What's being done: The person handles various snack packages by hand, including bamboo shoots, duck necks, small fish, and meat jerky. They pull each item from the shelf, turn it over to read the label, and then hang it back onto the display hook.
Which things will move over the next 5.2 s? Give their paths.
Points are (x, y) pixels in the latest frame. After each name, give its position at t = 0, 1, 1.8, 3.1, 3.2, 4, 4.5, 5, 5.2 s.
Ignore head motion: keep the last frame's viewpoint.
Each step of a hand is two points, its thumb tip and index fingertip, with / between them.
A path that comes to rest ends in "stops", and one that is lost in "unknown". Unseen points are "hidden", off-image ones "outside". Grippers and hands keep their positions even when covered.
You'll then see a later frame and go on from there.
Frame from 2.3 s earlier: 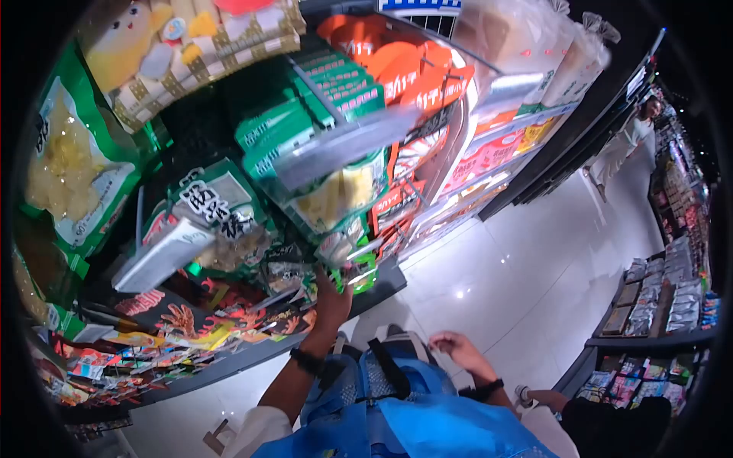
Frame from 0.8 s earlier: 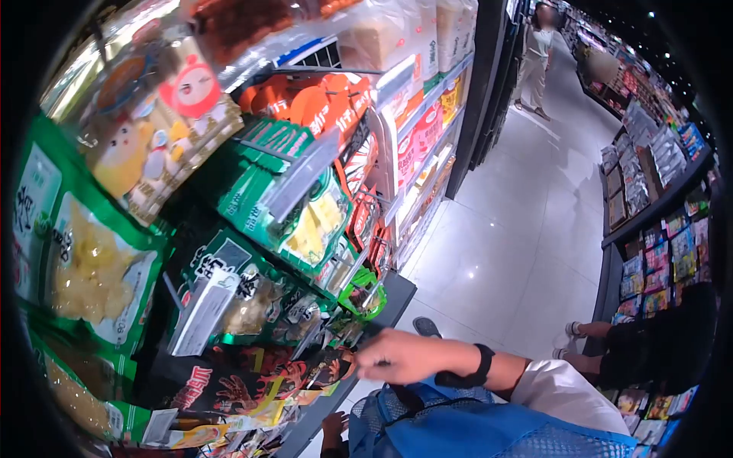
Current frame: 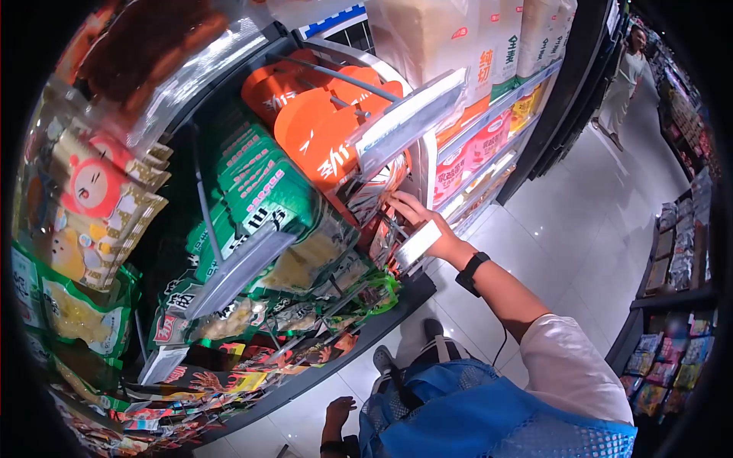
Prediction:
orange snack packet: (384, 235) (426, 302) (405, 263) (390, 290) (391, 283) (360, 348) (360, 348) hidden hidden
left hand: (349, 401)/(353, 399) (409, 310)/(405, 301) (377, 318)/(382, 312) (342, 428)/(344, 422) (353, 437)/(356, 434) outside/(330, 450) outside outside (314, 422)/(318, 420)
right hand: (406, 226)/(394, 204) (438, 280)/(433, 277) (422, 267)/(417, 259) (418, 247)/(418, 247) (425, 240)/(427, 239) (480, 393)/(479, 393) (463, 399)/(460, 400) (460, 411)/(460, 410) (398, 392)/(397, 390)

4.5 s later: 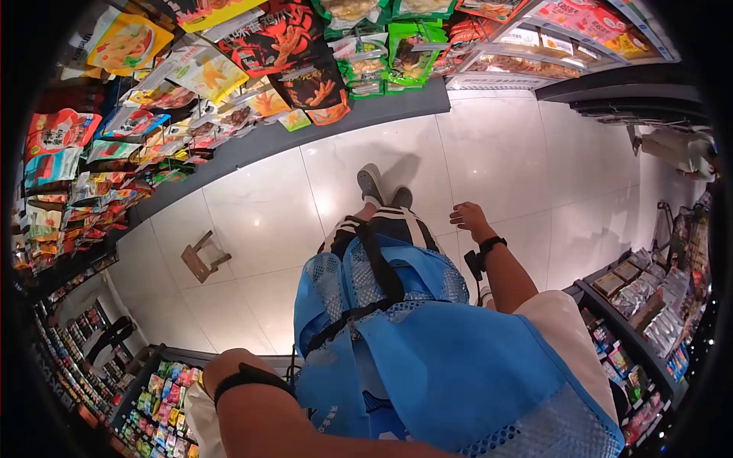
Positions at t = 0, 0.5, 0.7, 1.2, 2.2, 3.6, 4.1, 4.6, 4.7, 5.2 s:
small black chicken feet packet: (312, 87) (312, 87) (312, 87) (315, 86) (328, 131) (323, 111) (308, 148) (315, 99) (313, 93) (309, 84)
left hand: outside (175, 286)/(185, 295) (291, 134)/(300, 130) (317, 105)/(308, 97) (281, 93)/(332, 95) (241, 194)/(254, 116) (287, 130)/(291, 124) (303, 84)/(300, 83) (301, 79)/(297, 78) (294, 72)/(292, 68)
right hand: (459, 209)/(453, 211) (448, 224)/(445, 225) (394, 161)/(392, 161) (321, 95)/(325, 88) (275, 146)/(289, 87) (313, 92)/(311, 104) (313, 117)/(316, 114) (317, 74)/(320, 72) (314, 73)/(317, 70) (317, 66)/(320, 64)

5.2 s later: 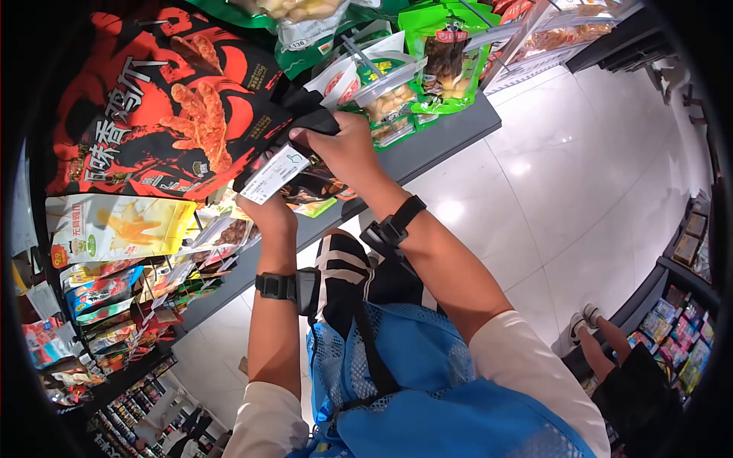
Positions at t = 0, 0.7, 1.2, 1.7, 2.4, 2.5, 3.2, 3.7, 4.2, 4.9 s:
left hand: (267, 161)/(262, 153) (261, 154)/(263, 151) (328, 289)/(335, 276) (278, 379)/(284, 384) (261, 427)/(260, 427) (259, 433)/(258, 435) (165, 393)/(170, 394) (153, 397)/(158, 402) (129, 383)/(135, 384) (121, 360)/(130, 362)
right hand: (297, 139)/(304, 132) (296, 119)/(308, 123) (456, 268)/(459, 274) (543, 388)/(539, 383) (478, 395)/(475, 390) (481, 387)/(477, 382) (430, 434)/(429, 428) unknown

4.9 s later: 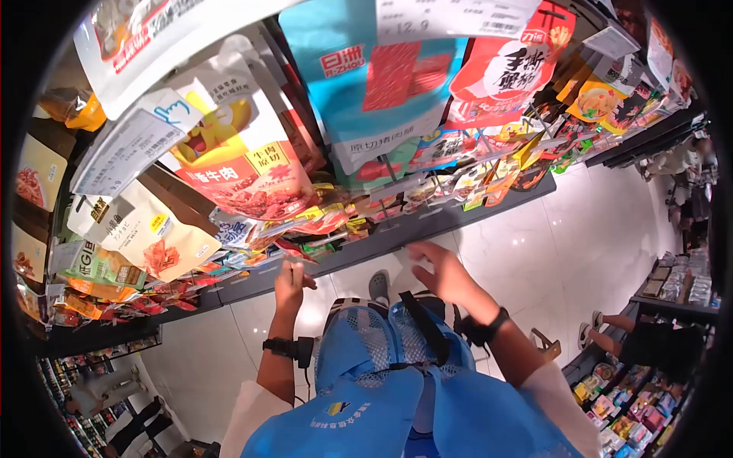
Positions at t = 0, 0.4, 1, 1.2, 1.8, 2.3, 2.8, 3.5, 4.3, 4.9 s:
yellow and red pork jerky packet: (321, 218) (317, 223) (316, 266) (304, 274) (332, 268) (363, 287) (396, 308) (324, 260) (320, 243) (323, 215)
left hand: (296, 261)/(304, 271) (285, 259)/(283, 256) (296, 271)/(301, 252) (281, 284)/(294, 265) (312, 287)/(318, 277) (348, 310)/(352, 302) (363, 296)/(377, 293) (286, 254)/(298, 241) (277, 229)/(288, 222) (332, 267)/(341, 267)
right hand: (418, 269)/(413, 247) (337, 220)/(346, 202) (334, 239)/(339, 242) (330, 271)/(329, 251) (370, 275)/(363, 259) (395, 298)/(388, 290) (428, 316)/(422, 299) (353, 266)/(344, 260) (341, 242)/(337, 243) (492, 319)/(489, 316)

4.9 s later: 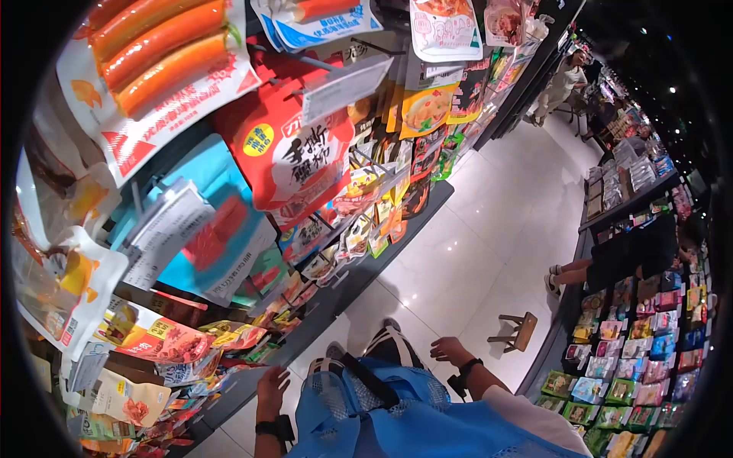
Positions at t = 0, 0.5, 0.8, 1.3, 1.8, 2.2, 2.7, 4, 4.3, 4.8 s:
white and yellow chicken feet packet: (387, 204) (387, 204) (381, 194) (383, 188) (413, 207) (439, 205) (461, 200) (441, 209) (419, 185) (420, 178)
left hand: (271, 368)/(279, 364) (389, 234)/(379, 222) (412, 185)/(393, 185) (412, 184)/(403, 194) (439, 188)/(440, 196) (468, 177)/(452, 175) (483, 165)/(482, 168) (450, 189)/(446, 190) (424, 163)/(419, 161) (412, 161)/(408, 155)
right hand: (435, 345)/(431, 343) (472, 285)/(467, 287) (495, 269)/(492, 270) (482, 211)/(477, 212) (453, 187)/(441, 189) (473, 181)/(462, 179) (485, 176)/(478, 152) (457, 182)/(451, 186) (426, 161)/(420, 165) (423, 156)/(417, 155)

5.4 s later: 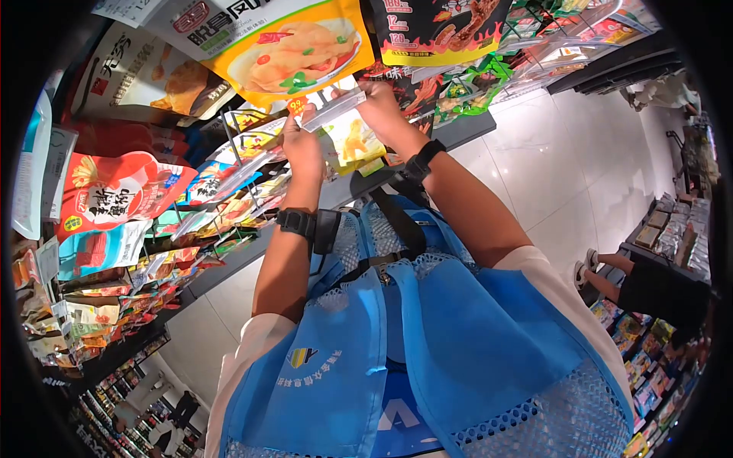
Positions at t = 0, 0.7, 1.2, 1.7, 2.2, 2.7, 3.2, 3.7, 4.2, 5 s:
red and black chicken feet packet: (407, 92) (410, 96) (438, 140) (463, 158) (467, 165) (455, 141) (431, 111) (422, 102) (421, 104) (416, 100)
left hand: (307, 105)/(310, 101) (400, 105)/(374, 88) (430, 134)/(421, 127) (452, 141)/(472, 139) (453, 139)/(469, 132) (457, 127)/(450, 109) (402, 106)/(397, 100) (409, 95)/(400, 88) (407, 80)/(399, 64) (398, 74)/(393, 76)
right hand: (337, 94)/(336, 96) (434, 62)/(435, 58) (457, 86)/(453, 84) (456, 168)/(459, 137) (467, 154)/(472, 126) (467, 106)/(465, 88) (432, 88)/(421, 70) (429, 79)/(419, 67) (423, 72)/(414, 63) (416, 82)/(405, 71)

